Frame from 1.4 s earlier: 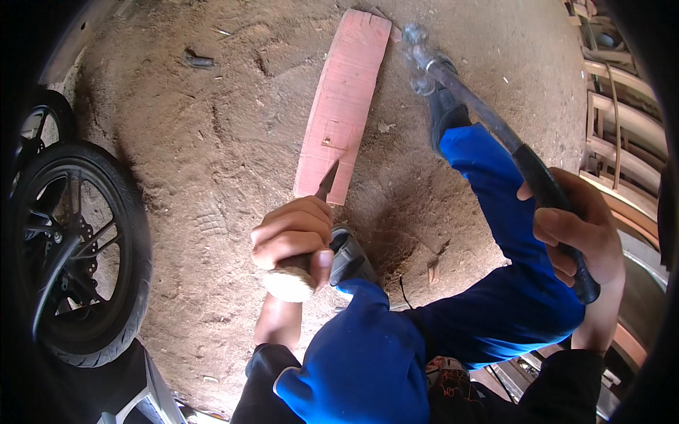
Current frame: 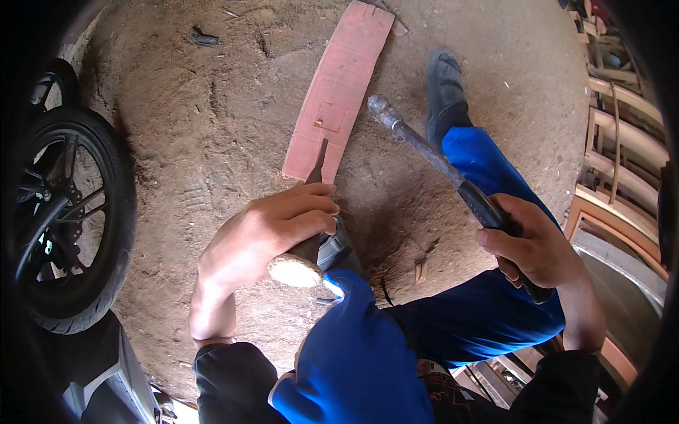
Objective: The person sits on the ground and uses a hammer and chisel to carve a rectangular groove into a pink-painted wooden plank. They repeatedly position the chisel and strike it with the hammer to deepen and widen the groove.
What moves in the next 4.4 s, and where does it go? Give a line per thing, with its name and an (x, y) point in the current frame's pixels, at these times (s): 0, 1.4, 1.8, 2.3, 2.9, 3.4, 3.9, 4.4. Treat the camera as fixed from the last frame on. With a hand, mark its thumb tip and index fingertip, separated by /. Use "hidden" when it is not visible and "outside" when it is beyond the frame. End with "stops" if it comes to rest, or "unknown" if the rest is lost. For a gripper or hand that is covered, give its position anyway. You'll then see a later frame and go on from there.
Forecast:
ball-peen hammer with black grip: (458, 182) (466, 146) (417, 226) (509, 204) (572, 117) (582, 156) (588, 187) (582, 193)
chisel with worn wooden handle: (310, 196) (329, 178) (323, 170) (322, 115) (342, 52) (320, 36) (329, 39) (341, 37)
left hand: (315, 258)/(326, 224) (339, 222)/(351, 204) (339, 212)/(325, 207) (354, 107)/(336, 100) (370, 36)/(357, 29) outside outside outside
right hand: (481, 235)/(485, 233) (509, 211)/(504, 217) (508, 286)/(487, 246) (568, 241)/(559, 191) (592, 116)/(591, 122) (616, 201)/(603, 192) (626, 237)/(607, 230) (625, 227)/(603, 228)

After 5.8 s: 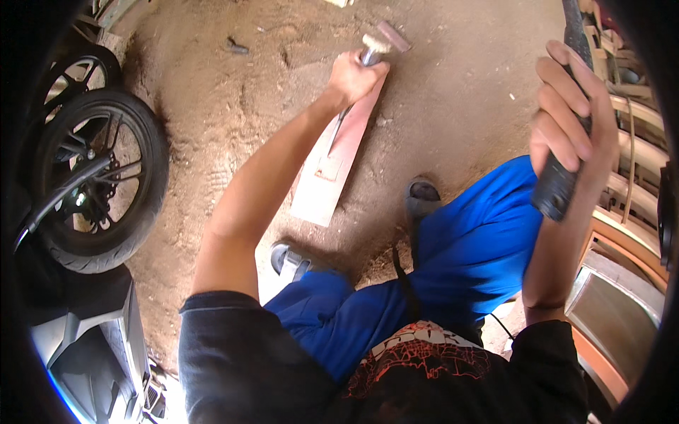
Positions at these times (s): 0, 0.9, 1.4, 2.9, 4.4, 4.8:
ball-peen hammer with black grip: (574, 32) (495, 80) (535, 83) (518, 133) (492, 121) (501, 133)
chisel with worn wooden handle: (351, 95) (343, 102) (341, 100) (374, 145) (325, 171) (333, 147)
pink wooden plank: (338, 143) (338, 143) (338, 143) (338, 143) (338, 143) (367, 182)
left hand: (384, 67)/(374, 71) (378, 68)/(368, 71) (366, 64)/(360, 71) (396, 111)/(391, 113) (383, 168)/(368, 131) (390, 147)/(365, 98)
right hand: (578, 59)/(560, 58) (464, 21)/(463, 38) (488, 26)/(498, 37) (483, 111)/(505, 133) (524, 166)/(496, 159) (533, 204)/(507, 179)

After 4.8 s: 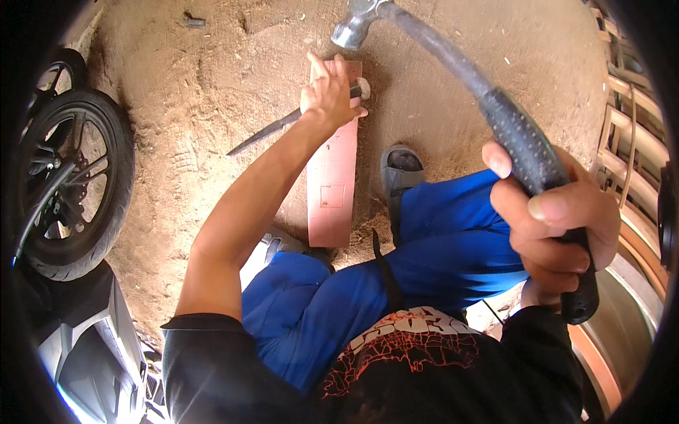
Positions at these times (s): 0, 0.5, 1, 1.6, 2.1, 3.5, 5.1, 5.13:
ball-peen hammer with black grip: (492, 100) (517, 109) (507, 111) (478, 132) (465, 130) (457, 134) stops
chisel with worn wooden handle: (297, 114) (294, 102) (281, 50) (300, 73) (296, 64) (303, 64) stops
pink wooden plank: (334, 152) (330, 140) (310, 105) stops
left hand: (363, 111)/(333, 58) (360, 91)/(322, 43) outside/(311, 1) (312, 12)/(311, 24) (322, 14)/(307, 12) (328, 16)/(322, 14) (331, 13)/(330, 15) (331, 13)/(328, 15)
right hand: (533, 210)/(498, 165) (557, 239)/(526, 182) (547, 231)/(519, 177) (524, 261)/(493, 199) (516, 259)/(482, 199) (504, 259)/(473, 197) (507, 264)/(479, 202) (506, 263)/(479, 202)

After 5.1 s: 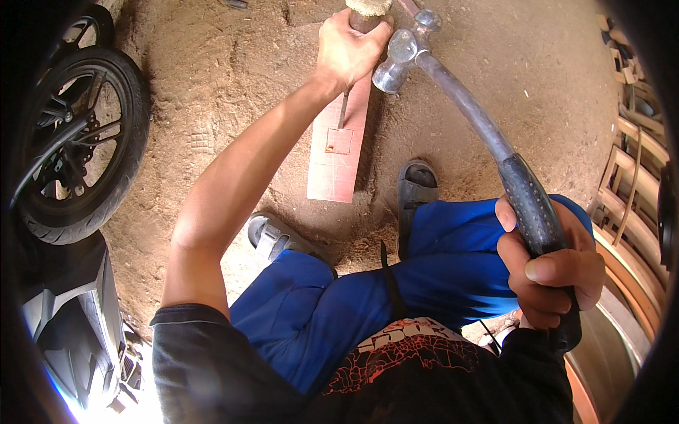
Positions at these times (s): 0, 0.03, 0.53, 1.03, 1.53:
left hand: (387, 23)/(384, 25) (387, 22)/(382, 24) (388, 16)/(383, 17) (391, 18)/(385, 18) (378, 14)/(371, 13)

